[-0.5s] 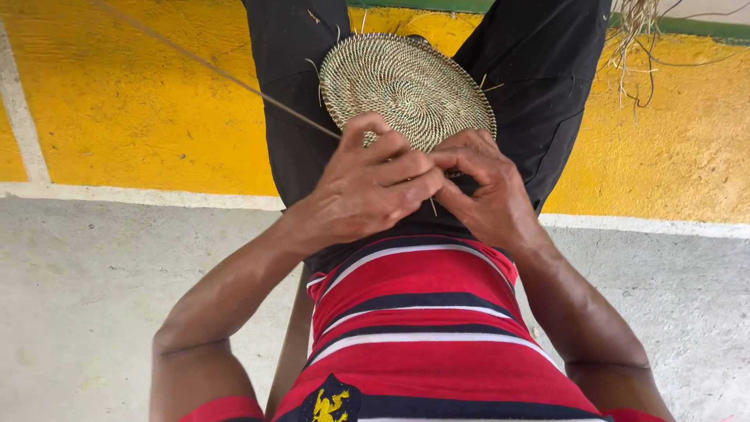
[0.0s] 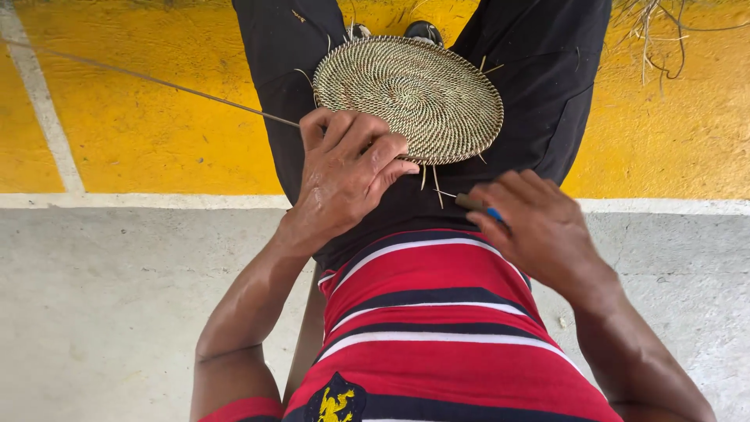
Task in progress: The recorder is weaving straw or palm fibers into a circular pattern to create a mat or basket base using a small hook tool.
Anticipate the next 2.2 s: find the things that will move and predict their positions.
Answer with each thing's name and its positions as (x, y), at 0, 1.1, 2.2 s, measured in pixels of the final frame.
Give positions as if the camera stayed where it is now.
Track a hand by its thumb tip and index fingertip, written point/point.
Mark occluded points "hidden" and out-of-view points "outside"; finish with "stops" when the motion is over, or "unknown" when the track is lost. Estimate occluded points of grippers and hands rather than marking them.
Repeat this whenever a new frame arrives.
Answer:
round woven straw mat: (408, 100) (401, 97) (408, 77)
blue-handled hook tool: (476, 205) (454, 212) (467, 212)
left hand: (417, 175)/(407, 148) (424, 182)/(417, 166) (424, 171)/(412, 154)
right hand: (466, 214)/(470, 194) (440, 222)/(442, 184) (510, 97)/(503, 65)

